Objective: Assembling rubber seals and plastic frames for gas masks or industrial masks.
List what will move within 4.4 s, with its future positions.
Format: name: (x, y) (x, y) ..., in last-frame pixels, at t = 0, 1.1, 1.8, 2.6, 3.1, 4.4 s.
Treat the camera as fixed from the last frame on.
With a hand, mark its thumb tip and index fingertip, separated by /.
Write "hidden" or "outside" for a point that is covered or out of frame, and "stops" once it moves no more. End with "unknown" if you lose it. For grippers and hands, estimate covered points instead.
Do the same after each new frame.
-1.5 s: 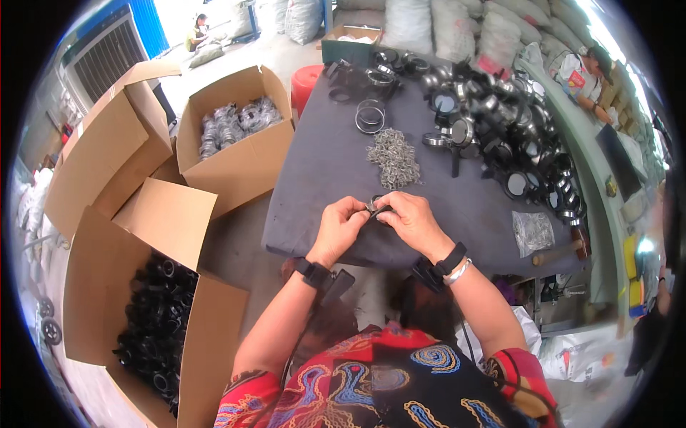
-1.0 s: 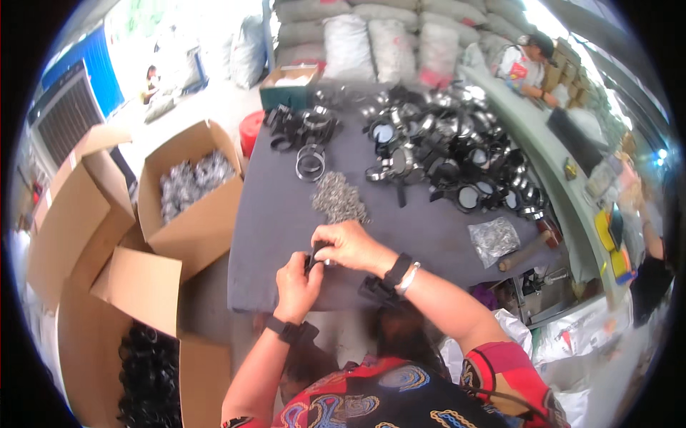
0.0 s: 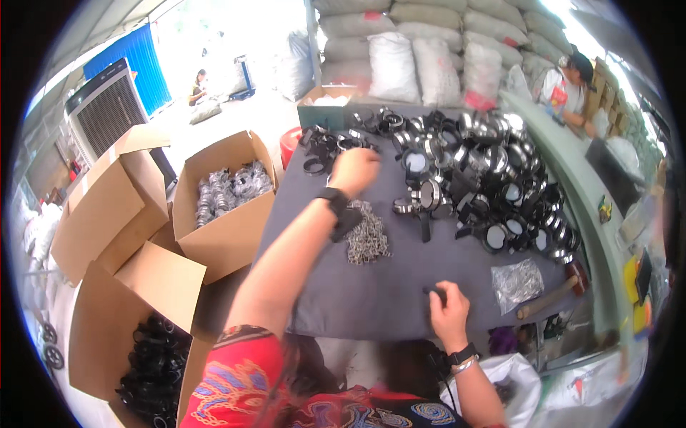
left hand: (377, 166)/(377, 161) (273, 229)/(287, 211) (206, 324)/(208, 316) (227, 332)/(229, 328) (227, 343)/(230, 338) (223, 323)/(226, 317)
right hand: (435, 295)/(440, 289) (428, 296)/(437, 292) (472, 407)/(473, 400) (446, 361)/(448, 357) (439, 334)/(442, 329) (487, 402)/(490, 403)

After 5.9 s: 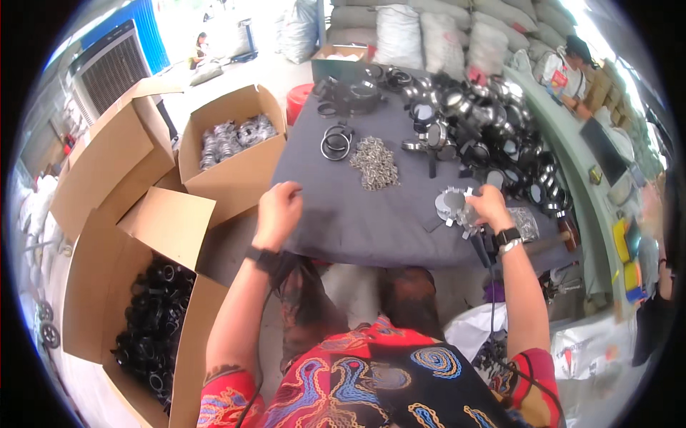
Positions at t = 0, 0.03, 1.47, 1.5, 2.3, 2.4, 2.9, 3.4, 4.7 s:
black ring frame with metal band: (338, 139) (338, 139) (350, 201) stops
tabbed metal disc: hidden hidden (439, 205) (439, 205) (438, 206) (419, 198) (351, 199) (346, 196) (353, 199)
left hand: (295, 197)/(297, 190) (301, 190)/(303, 183) (336, 201)/(333, 190) (343, 206)/(338, 193) (354, 220)/(344, 194) (355, 220)/(343, 192) (358, 221)/(338, 187) (361, 221)/(351, 195) (352, 210)/(356, 204)
right hand: (470, 197)/(478, 197) (470, 199)/(480, 196) (358, 234)/(366, 240) (357, 234)/(365, 241) (447, 220)/(446, 216) (432, 212)/(433, 208) (364, 204)/(364, 200) (364, 209)/(363, 204) (406, 188)/(406, 185)

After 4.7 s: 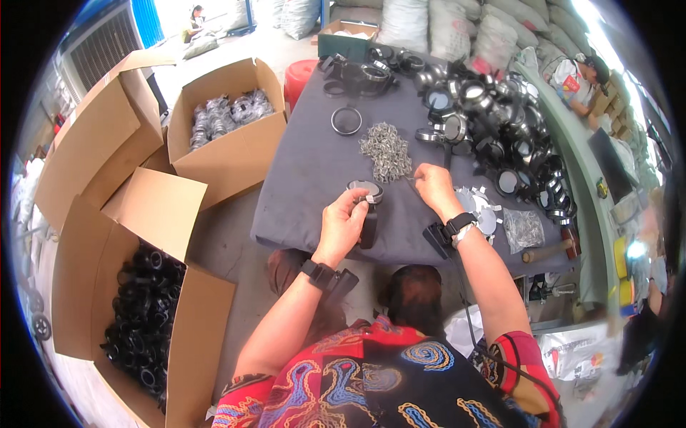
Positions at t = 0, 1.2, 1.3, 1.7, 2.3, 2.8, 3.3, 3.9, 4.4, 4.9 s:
small metal pin: hidden hidden hidden hidden hidden (496, 218) (378, 202) (366, 199) stops
right hand: (418, 180)/(418, 177) (372, 204)/(373, 202) (368, 203)/(369, 203) (474, 206)/(474, 204) (509, 228)/(507, 225) (503, 219)/(500, 221) (394, 210)/(388, 205) (377, 203)/(372, 201) (378, 196)/(376, 196) (374, 204)/(376, 205)

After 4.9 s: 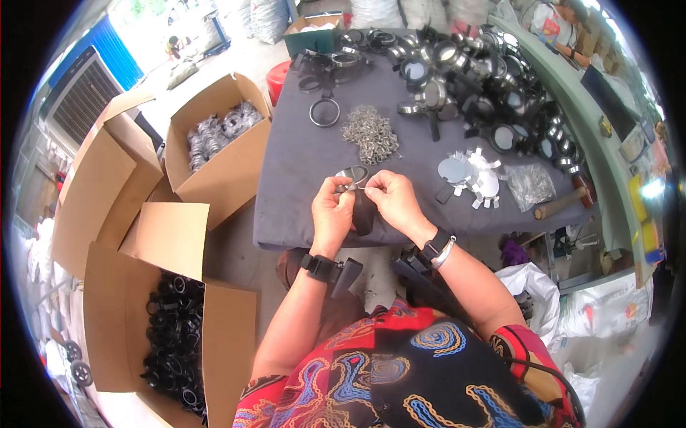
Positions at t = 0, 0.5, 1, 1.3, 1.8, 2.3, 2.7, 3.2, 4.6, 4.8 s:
flat black strip tool: (444, 195) (444, 195) (444, 195) (444, 195) (444, 195) (446, 195) (447, 196) (447, 197) (361, 185) (357, 181)
black ring frame with metal band: (354, 179) (353, 180) (353, 179) (358, 181) (358, 184) (362, 188) (364, 185) (364, 186) (356, 193) (351, 189)
tabbed metal disc: (354, 174) (353, 174) (353, 173) (358, 175) (357, 178) (363, 183) (365, 180) (366, 182) hidden hidden
right hand: (367, 189)/(369, 190) (363, 183)/(366, 184) (361, 185)/(363, 189) (364, 187)/(368, 187) (361, 190)/(367, 181) (404, 190)/(406, 180) (452, 197)/(447, 190) (455, 201)/(447, 192) (362, 194)/(361, 185) (356, 190)/(356, 183)

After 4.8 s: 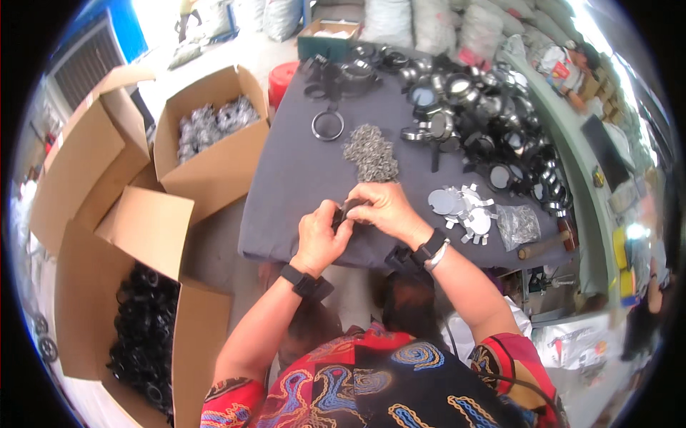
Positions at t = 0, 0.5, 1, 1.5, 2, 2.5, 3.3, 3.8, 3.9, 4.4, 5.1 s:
flat black strip tool: (354, 204) (414, 233) (426, 232) (415, 222) (418, 227) stops
black ring frame with metal band: (346, 211) (403, 179) hidden hidden hidden hidden hidden hidden hidden hidden hidden
black ring frame with metal band: (327, 125) (327, 125) (323, 126) (319, 126) (360, 199) (355, 199) (352, 201) stops
tabbed metal disc: hidden hidden hidden hidden hidden hidden hidden (447, 198) (449, 201) (372, 188) (346, 195)
left hand: (350, 220)/(338, 214) (385, 174)/(379, 173) (400, 58)/(393, 49) (320, 148)/(320, 138) (347, 213)/(331, 210) (349, 216)/(341, 193) (355, 220)/(353, 199) (356, 221)/(353, 200) (355, 222)/(351, 200) (357, 222)/(339, 182) (360, 223)/(350, 191)
right hand: (351, 213)/(352, 205) (415, 236)/(422, 233) (420, 236)/(425, 231) (417, 228)/(419, 213) (419, 217)/(419, 204) (364, 225)/(367, 222) (460, 197)/(456, 187) (464, 200)/(464, 192) (466, 202)/(465, 195) (396, 198)/(388, 184) (368, 208)/(350, 184)

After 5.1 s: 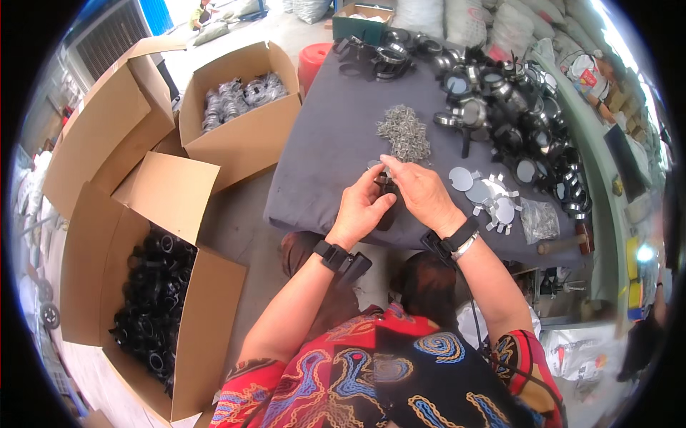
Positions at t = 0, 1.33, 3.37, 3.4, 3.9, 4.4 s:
left hand: (390, 197)/(381, 165) (380, 187)/(383, 175) (377, 184)/(381, 175) stops
right hand: (399, 182)/(385, 155) (389, 185)/(380, 159) (422, 193)/(424, 190) (433, 195)/(436, 192) (524, 221)/(523, 219) (521, 214)/(523, 213)

